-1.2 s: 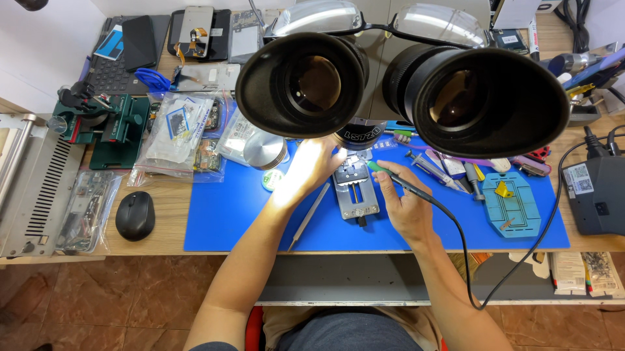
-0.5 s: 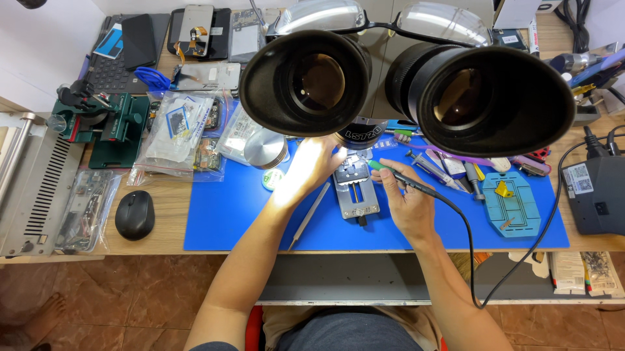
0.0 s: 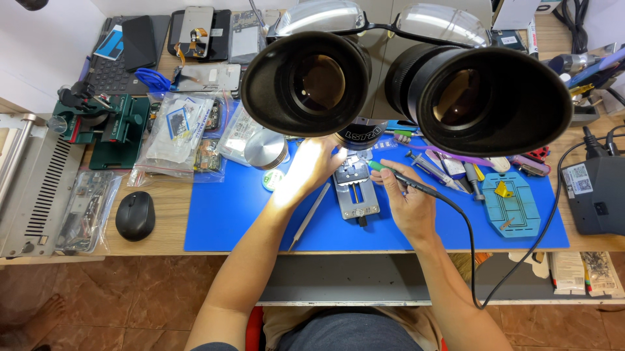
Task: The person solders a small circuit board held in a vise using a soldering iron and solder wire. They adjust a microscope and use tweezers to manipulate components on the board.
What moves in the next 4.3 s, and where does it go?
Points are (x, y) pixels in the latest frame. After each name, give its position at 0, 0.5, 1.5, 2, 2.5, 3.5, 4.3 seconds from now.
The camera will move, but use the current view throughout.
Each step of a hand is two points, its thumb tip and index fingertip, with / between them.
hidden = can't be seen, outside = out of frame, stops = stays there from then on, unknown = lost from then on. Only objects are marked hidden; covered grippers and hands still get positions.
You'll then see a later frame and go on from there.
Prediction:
metal tweezers: (310, 214) (310, 214) (310, 214) (313, 209) (323, 196) (317, 156) (317, 156)
left hand: (348, 150)/(336, 152) (350, 150)/(337, 151) (330, 149)/(332, 137) (312, 220)/(306, 212) (325, 214)/(319, 205) (324, 159)/(318, 152) (331, 159)/(326, 155)

